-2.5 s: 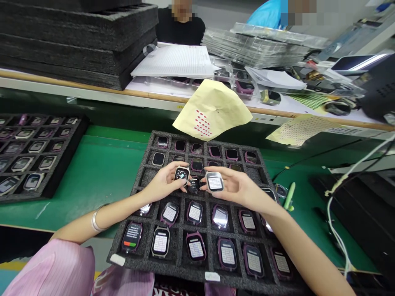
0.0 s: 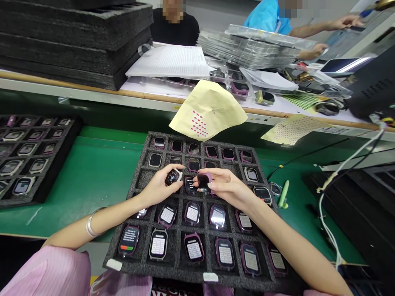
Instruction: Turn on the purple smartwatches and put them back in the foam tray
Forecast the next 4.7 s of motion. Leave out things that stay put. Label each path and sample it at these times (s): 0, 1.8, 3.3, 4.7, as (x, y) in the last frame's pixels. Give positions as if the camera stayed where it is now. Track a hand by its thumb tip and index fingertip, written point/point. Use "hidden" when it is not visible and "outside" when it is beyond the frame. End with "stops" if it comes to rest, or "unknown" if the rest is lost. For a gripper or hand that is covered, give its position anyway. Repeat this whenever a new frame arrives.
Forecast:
purple smartwatch: (203, 181) (202, 181) (203, 183) (236, 170)
left hand: (181, 182)/(185, 168) (178, 180)/(184, 166) (183, 183)/(188, 167) (187, 190)/(185, 162)
right hand: (208, 185)/(198, 171) (203, 187)/(196, 174) (202, 181)/(196, 167) (234, 176)/(231, 163)

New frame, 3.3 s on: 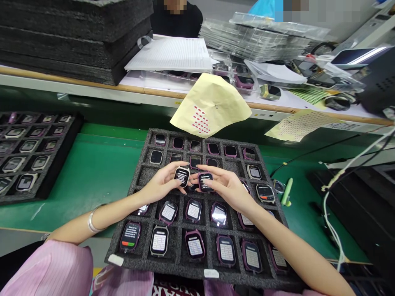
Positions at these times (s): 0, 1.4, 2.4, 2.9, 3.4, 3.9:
silver smartwatch: (181, 176) (181, 176) (175, 175) stops
purple smartwatch: (206, 181) (240, 169) (235, 169) stops
purple smartwatch: (214, 163) (214, 163) (202, 170) (202, 177) stops
right hand: (204, 179)/(197, 165) (237, 174)/(234, 160) (204, 164)/(198, 160) (205, 180)/(196, 164) (203, 183)/(196, 168) (201, 185)/(195, 168)

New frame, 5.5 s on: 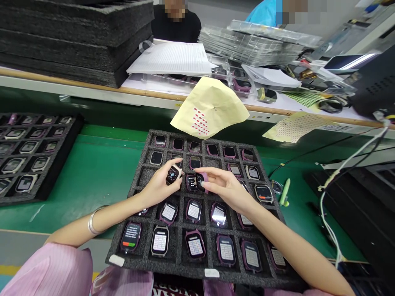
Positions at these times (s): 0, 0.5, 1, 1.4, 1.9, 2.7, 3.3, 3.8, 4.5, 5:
silver smartwatch: (173, 173) (179, 175) (181, 175) (181, 176) (181, 177) (181, 177) (177, 177) (173, 171) (174, 175) (175, 177)
purple smartwatch: (201, 180) (203, 177) (205, 179) (204, 181) (208, 179) (214, 165) hidden hidden (214, 163) (214, 163)
purple smartwatch: (194, 163) (194, 163) (194, 163) (194, 163) (194, 163) (194, 163) (196, 162) (202, 170) (199, 175) (200, 177)
left hand: (182, 179)/(184, 160) (180, 181)/(186, 165) (181, 183)/(187, 166) (182, 183)/(188, 166) (186, 176)/(188, 168) (188, 190)/(187, 163) (186, 184)/(187, 169) (181, 176)/(180, 162) (181, 181)/(183, 167) (179, 183)/(184, 173)
right hand: (203, 182)/(196, 169) (209, 172)/(198, 163) (206, 177)/(198, 165) (207, 173)/(196, 169) (213, 168)/(201, 166) (212, 170)/(209, 160) (186, 163)/(190, 163) (203, 169)/(197, 158) (201, 179)/(191, 164) (201, 179)/(193, 166)

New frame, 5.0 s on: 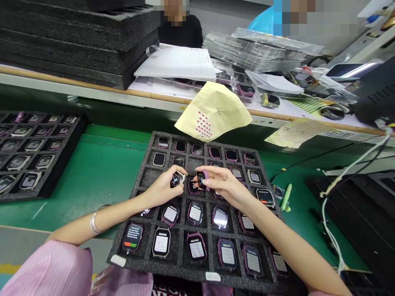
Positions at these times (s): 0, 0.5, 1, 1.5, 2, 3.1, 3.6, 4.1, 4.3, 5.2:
silver smartwatch: (177, 179) (177, 177) (176, 175) (175, 175) (181, 174) (182, 177) (182, 177) (182, 176) (182, 177) (170, 171)
purple smartwatch: (202, 179) (201, 180) (202, 176) (202, 175) (202, 175) (206, 177) (206, 178) (202, 165) (198, 164) hidden
purple smartwatch: (179, 161) (179, 161) (179, 161) (179, 161) (179, 161) (179, 161) (179, 161) (179, 161) (179, 161) (200, 168)
left hand: (181, 185)/(186, 175) (182, 183)/(186, 172) (180, 181)/(185, 170) (180, 181)/(185, 170) (182, 177)/(186, 163) (186, 180)/(190, 165) (188, 178)/(190, 166) (190, 188)/(189, 164) (189, 188)/(190, 166) (181, 175)/(175, 157)
right hand: (204, 181)/(196, 169) (201, 184)/(195, 171) (200, 180)/(196, 167) (201, 180)/(197, 166) (206, 172)/(197, 164) (210, 169)/(199, 163) (210, 167)/(198, 163) (197, 173)/(195, 157) (194, 169)/(190, 156) (193, 162)/(190, 155)

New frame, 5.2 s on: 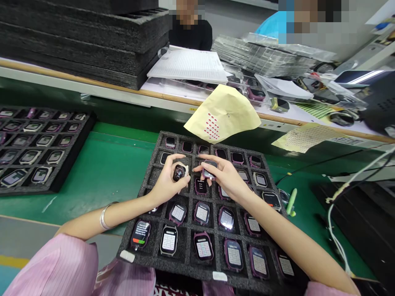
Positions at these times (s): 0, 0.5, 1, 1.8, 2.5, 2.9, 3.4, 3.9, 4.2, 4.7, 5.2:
purple smartwatch: (209, 169) (203, 174) (199, 182) (203, 177) (205, 177) (204, 177) (203, 179) (205, 179) (204, 176) (206, 175) (209, 176)
left hand: (190, 176)/(184, 158) (191, 176)/(186, 159) (192, 178)/(187, 160) (192, 183)/(191, 173) (187, 184)/(189, 175) (187, 183)/(189, 176) (189, 184)/(189, 177) (188, 181)/(187, 173) (194, 178)/(191, 168) (186, 174)/(192, 163) (189, 176)/(193, 166)
right hand: (202, 163)/(198, 156) (204, 172)/(194, 162) (203, 184)/(193, 172) (207, 178)/(199, 165) (206, 177)/(198, 166) (207, 179)/(199, 167) (205, 180)/(197, 168) (208, 179)/(199, 168) (209, 174)/(200, 164) stops

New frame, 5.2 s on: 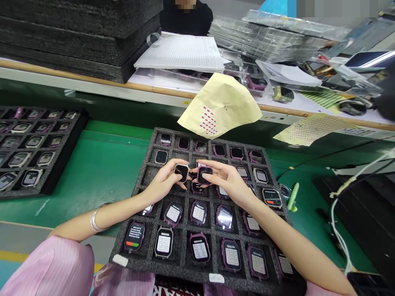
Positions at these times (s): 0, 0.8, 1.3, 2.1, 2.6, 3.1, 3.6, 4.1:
purple smartwatch: (205, 174) (200, 180) (199, 180) (200, 180) (199, 179) (201, 181) (200, 175) (203, 174)
left hand: (183, 175)/(188, 164) (185, 181)/(183, 173) (183, 183)/(184, 175) (185, 180)/(183, 172) (183, 182)/(183, 173) (183, 182)/(181, 174) (185, 173)/(186, 164) (180, 170)/(185, 160)
right hand: (203, 174)/(197, 160) (202, 184)/(195, 169) (201, 183)/(194, 170) (201, 183)/(194, 169) (200, 183)/(193, 170) (202, 186)/(194, 173) (204, 171)/(195, 162) (206, 175)/(198, 159)

